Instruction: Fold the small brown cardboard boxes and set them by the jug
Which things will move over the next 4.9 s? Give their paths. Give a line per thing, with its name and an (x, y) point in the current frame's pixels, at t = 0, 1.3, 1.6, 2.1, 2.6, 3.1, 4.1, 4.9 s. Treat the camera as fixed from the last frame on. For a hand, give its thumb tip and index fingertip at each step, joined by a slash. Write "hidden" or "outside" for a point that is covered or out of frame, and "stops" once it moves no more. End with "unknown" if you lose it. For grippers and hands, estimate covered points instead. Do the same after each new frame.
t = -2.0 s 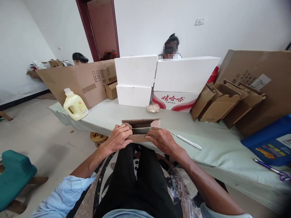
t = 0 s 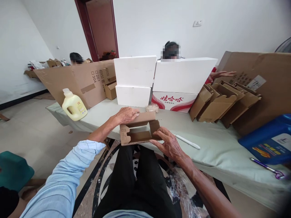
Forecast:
small brown cardboard box: (140, 129) (142, 131) (142, 132) (138, 133) (140, 135) (140, 135) (136, 133) (136, 127)
left hand: (137, 114)/(137, 117) (128, 133)/(129, 136) (130, 137)/(126, 136) (121, 143)/(121, 132) (124, 151)/(124, 126) (124, 151)/(121, 125) (125, 132)/(128, 125) (127, 127)/(128, 121)
right hand: (151, 139)/(153, 137) (150, 137)/(153, 135) (150, 138)/(153, 136) (153, 135)/(155, 135) (156, 134)/(158, 132) (157, 134)/(158, 129) (145, 139)/(143, 132) (143, 134)/(143, 129)

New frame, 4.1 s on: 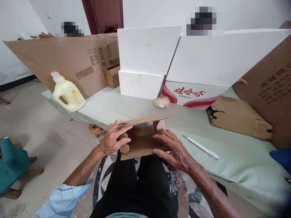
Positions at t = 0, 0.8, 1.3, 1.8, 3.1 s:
small brown cardboard box: (142, 138) (143, 130) (143, 126) (145, 138) (265, 115)
left hand: (128, 137)/(133, 127) (131, 128)/(132, 120) (123, 131)/(118, 119) (125, 118)/(115, 110) (136, 132)/(136, 133)
right hand: (154, 149)/(152, 138) (152, 141)/(152, 134) (171, 134)/(170, 135) (166, 153)/(161, 148) (249, 136)/(241, 141)

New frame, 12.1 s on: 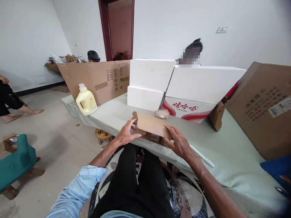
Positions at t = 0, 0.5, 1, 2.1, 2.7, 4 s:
small brown cardboard box: (151, 128) (160, 132) (159, 138) (158, 142) (157, 141) (159, 138)
left hand: (141, 135)/(138, 120) (146, 131)/(144, 120) (144, 139)/(145, 129) (143, 135)/(145, 134) (140, 136)/(143, 135) (140, 138)/(144, 136)
right hand: (165, 137)/(163, 126) (171, 125)/(170, 129) (164, 128)/(163, 125) (166, 119)/(166, 124) (190, 120)/(188, 125) (165, 113)/(166, 117)

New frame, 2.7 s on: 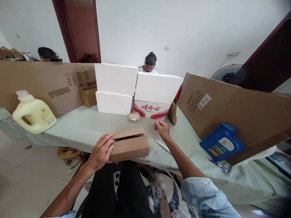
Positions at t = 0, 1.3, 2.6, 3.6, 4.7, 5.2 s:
crumpled wad of clear tape: (134, 117) (131, 119) (124, 123) (132, 119) (135, 127) (132, 127)
right hand: (154, 119)/(154, 124) (135, 114)/(137, 118) (127, 120)/(132, 124) (136, 114)/(138, 117) (139, 111)/(138, 114) (136, 126)/(134, 128)

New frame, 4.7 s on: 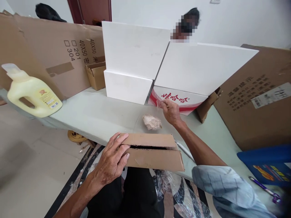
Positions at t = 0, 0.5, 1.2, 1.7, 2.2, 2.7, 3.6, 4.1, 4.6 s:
small brown cardboard box: (150, 151) (150, 152) (150, 153) (150, 152) (150, 154) (149, 165) (145, 152) (145, 146) (150, 156)
crumpled wad of clear tape: (152, 123) (147, 122) (147, 122) (147, 118) (150, 112) (153, 119) stops
left hand: (125, 152)/(131, 149) (125, 153)/(131, 149) (125, 153)/(131, 149) (126, 152)/(130, 148) (126, 154)/(130, 148) (123, 155)/(127, 142) (127, 149)/(129, 132) (132, 156)/(133, 137) (121, 172)/(120, 144)
right hand: (159, 102)/(158, 107) (152, 122)/(149, 123) (148, 124)/(148, 121) (145, 122)/(146, 113) (153, 119)/(152, 114) (174, 162)/(170, 150) (164, 174)/(168, 180) (161, 161)/(163, 158) (181, 168)/(183, 163)

